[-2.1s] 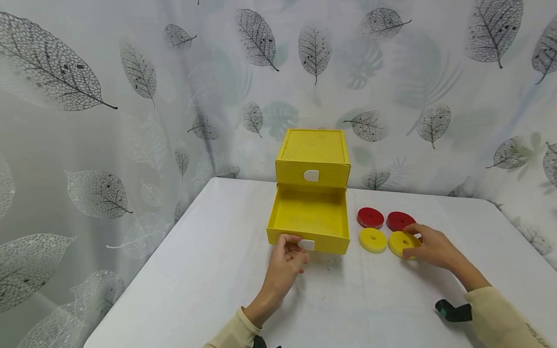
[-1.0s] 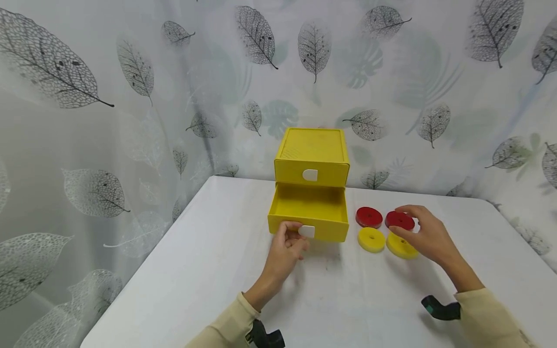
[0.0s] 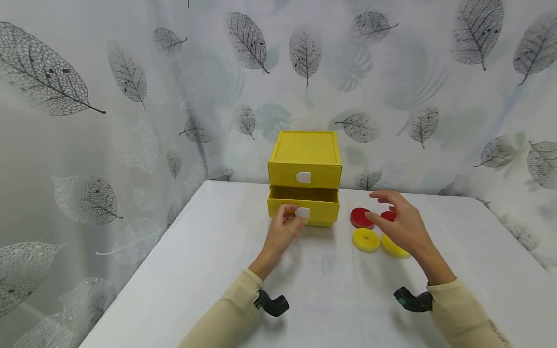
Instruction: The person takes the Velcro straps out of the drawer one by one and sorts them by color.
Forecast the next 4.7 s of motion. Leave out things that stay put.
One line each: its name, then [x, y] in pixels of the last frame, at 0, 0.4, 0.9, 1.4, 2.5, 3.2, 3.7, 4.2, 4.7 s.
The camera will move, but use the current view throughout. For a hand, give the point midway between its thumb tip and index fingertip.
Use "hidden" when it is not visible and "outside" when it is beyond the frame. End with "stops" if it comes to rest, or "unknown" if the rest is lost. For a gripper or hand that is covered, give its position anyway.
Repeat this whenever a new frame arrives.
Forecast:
yellow drawer with white handle: hidden [307, 218] [307, 218] [307, 218] [303, 216] [302, 222] [300, 228] [299, 233] [299, 236]
left hand: [304, 214] [304, 208] [304, 204] [299, 208] [303, 222] [301, 230] [299, 242] [298, 249] [297, 254]
right hand: [371, 206] [361, 207] [356, 210] [343, 217] [318, 213] [325, 208] [323, 211] [317, 222] [318, 236]

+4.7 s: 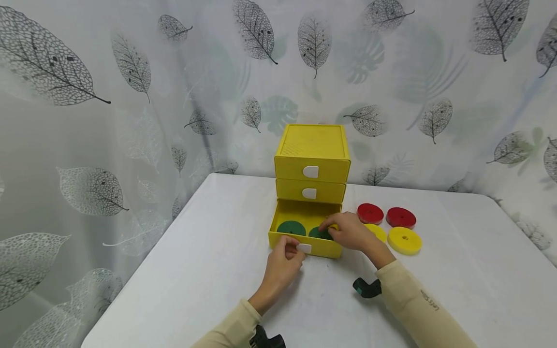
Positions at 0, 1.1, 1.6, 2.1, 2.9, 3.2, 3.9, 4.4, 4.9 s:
green Velcro roll: [320, 233] [321, 233] [322, 232] [324, 225] [329, 222] [332, 223] [348, 229] [358, 234] [364, 238]
right hand: [325, 232] [321, 235] [322, 233] [324, 225] [328, 222] [331, 223] [346, 230] [356, 235] [361, 238]

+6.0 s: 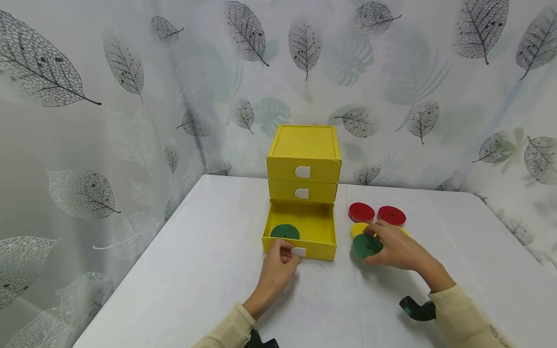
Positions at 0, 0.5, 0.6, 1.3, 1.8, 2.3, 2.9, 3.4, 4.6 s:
right hand: [365, 249] [368, 254] [368, 254] [368, 259] [367, 247] [343, 220] [314, 217] [301, 226] [289, 233]

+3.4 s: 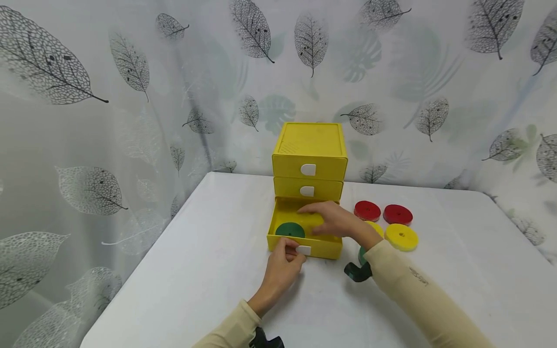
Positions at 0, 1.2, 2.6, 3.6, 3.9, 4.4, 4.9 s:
green Velcro roll: [290, 231] [289, 230] [288, 226] [292, 223] [292, 222] [293, 219] [297, 217]
right hand: [306, 224] [294, 231] [291, 229] [295, 225] [295, 223] [296, 221] [300, 219]

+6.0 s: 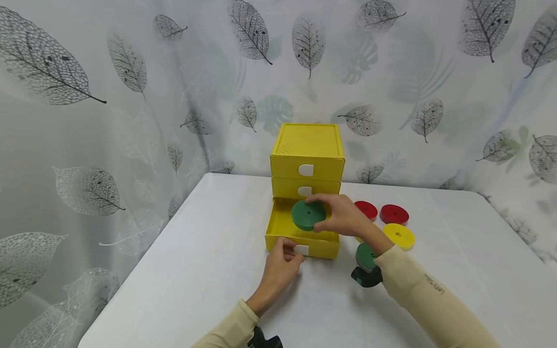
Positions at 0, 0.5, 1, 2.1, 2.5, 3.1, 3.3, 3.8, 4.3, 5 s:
green Velcro roll: [309, 215] [317, 213] [323, 210] [341, 211] [352, 215] [358, 217] [362, 218] [369, 221] [374, 226] [385, 234]
right hand: [312, 217] [319, 214] [326, 212] [345, 212] [354, 215] [361, 217] [365, 218] [372, 222] [376, 226] [387, 234]

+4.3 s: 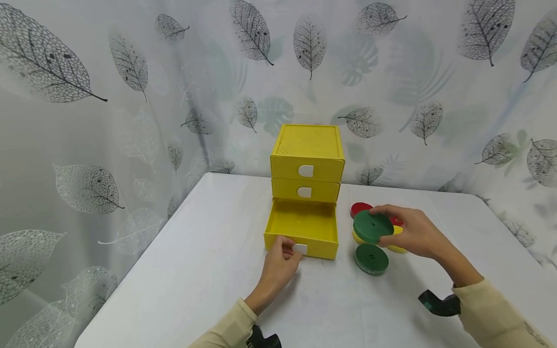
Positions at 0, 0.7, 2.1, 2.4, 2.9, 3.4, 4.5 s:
green Velcro roll: [373, 227] [384, 235] [400, 255] [404, 258] [409, 262] stops
right hand: [375, 228] [386, 235] [401, 256] [406, 260] [411, 262] [411, 263] [405, 248]

